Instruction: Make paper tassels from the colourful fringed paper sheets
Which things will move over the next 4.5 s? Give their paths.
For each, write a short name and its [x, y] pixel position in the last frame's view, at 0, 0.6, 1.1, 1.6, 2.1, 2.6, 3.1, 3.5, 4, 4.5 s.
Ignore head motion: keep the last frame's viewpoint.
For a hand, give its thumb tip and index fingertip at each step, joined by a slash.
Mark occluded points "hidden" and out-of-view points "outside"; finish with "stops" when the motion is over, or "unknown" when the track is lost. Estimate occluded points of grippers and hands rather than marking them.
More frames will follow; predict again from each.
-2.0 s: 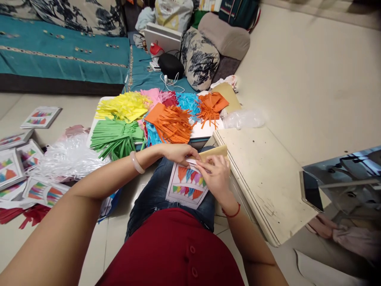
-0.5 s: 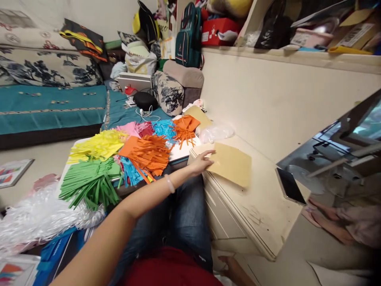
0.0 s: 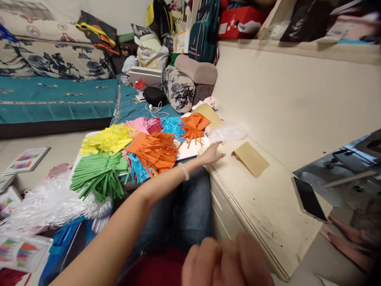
stack of orange fringed sheets: [154, 151] [155, 150] [170, 183] [164, 191] [163, 198] [163, 203] [162, 206] [166, 197] [164, 180] [160, 168]
left hand: [222, 153]/[220, 142] [140, 141]/[136, 141] [161, 164]/[164, 140] [165, 178]/[169, 141] [169, 183]/[170, 146] [170, 191]/[173, 150] [171, 193]/[173, 154] [172, 175]/[176, 152] [165, 156]/[168, 144] [155, 152]/[163, 150]

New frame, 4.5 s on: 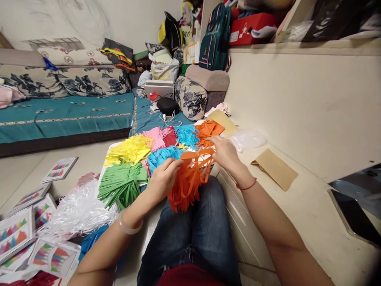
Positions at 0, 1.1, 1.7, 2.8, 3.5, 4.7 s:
stack of orange fringed sheets: [185, 184] [181, 241] [181, 258] stops
single orange fringed sheet (tassel): [202, 157] [204, 156] [239, 145] [218, 219] [208, 221] [215, 221]
left hand: [178, 167]/[185, 164] [179, 189]/[179, 181] [181, 189]/[168, 166] [194, 231]/[206, 186] [186, 215]/[179, 208] [183, 210]/[184, 220]
right hand: [216, 150]/[207, 141] [218, 146]/[214, 146] [250, 130]/[251, 127] [219, 186]/[216, 183] [224, 209]/[218, 201] [265, 241]/[237, 211]

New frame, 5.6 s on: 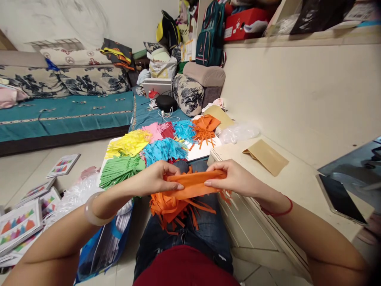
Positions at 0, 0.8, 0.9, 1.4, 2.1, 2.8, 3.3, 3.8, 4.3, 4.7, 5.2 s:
single orange fringed sheet (tassel): [193, 184] [199, 190] [198, 188] [199, 191] [195, 190] [197, 197] [202, 197] [194, 194] [201, 203] [201, 202] [193, 197]
left hand: [187, 187]/[176, 189] [173, 190]/[175, 200] [170, 189]/[174, 197] [200, 193]/[192, 207] [183, 194]/[182, 202] [169, 195]/[174, 201] [199, 202]/[185, 213] [188, 196]/[181, 209] [183, 200]/[196, 201] [184, 200]/[192, 202] [189, 198]/[193, 200]
right hand: [204, 184]/[206, 182] [224, 191]/[232, 204] [226, 190]/[229, 200] [207, 195]/[215, 201] [210, 189]/[203, 185] [224, 212]/[218, 208] [212, 217]/[202, 192] [208, 195]/[199, 192] [221, 210]/[211, 211] [225, 219]/[215, 218] [198, 198]/[205, 210]

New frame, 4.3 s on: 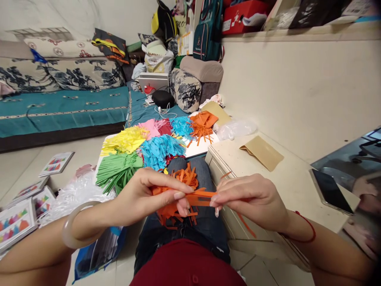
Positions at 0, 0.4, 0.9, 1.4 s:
single orange fringed sheet (tassel): [201, 197] [201, 196] [193, 192] [198, 195]
left hand: [183, 195]/[197, 195] [185, 195]/[193, 197] [189, 193]/[192, 195] [194, 198]/[196, 203]
right hand: [222, 204]/[211, 204] [225, 212]/[215, 212] [198, 193]/[205, 204] [205, 191]/[212, 202]

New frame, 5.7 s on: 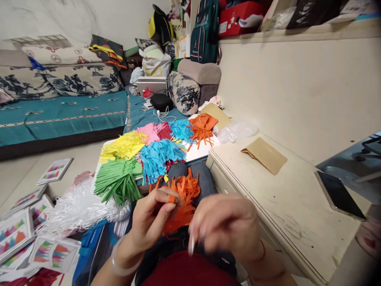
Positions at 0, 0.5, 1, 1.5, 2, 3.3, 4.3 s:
single orange fringed sheet (tassel): [174, 213] [181, 220] [178, 217] [178, 220] [176, 223] [172, 227] [184, 207]
left hand: [171, 203]/[175, 208] [183, 209]/[188, 208] [178, 203]/[181, 205] [183, 201]/[179, 196] [186, 193]/[185, 192] [187, 193]/[193, 190] [193, 191]/[198, 193]
right hand: [195, 244]/[191, 237] [191, 206]/[189, 206] [189, 205]/[186, 204] [189, 199]/[180, 198] [190, 195]/[179, 192] [194, 193]/[193, 192] [198, 191]/[203, 184]

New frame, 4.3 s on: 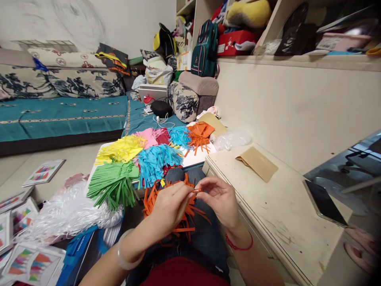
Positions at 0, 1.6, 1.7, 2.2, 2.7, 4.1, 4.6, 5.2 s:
stack of orange fringed sheets: [171, 203] [168, 199] [170, 201] [169, 198] [164, 176] [164, 210] stops
single orange fringed sheet (tassel): [182, 208] hidden [220, 165] stops
left hand: [191, 193]/[195, 196] [168, 227]/[163, 232] [169, 226]/[167, 230] [163, 192]/[163, 197] [161, 174]/[163, 168] [169, 197]/[168, 174] [168, 195]/[168, 174] [169, 194]/[167, 181]

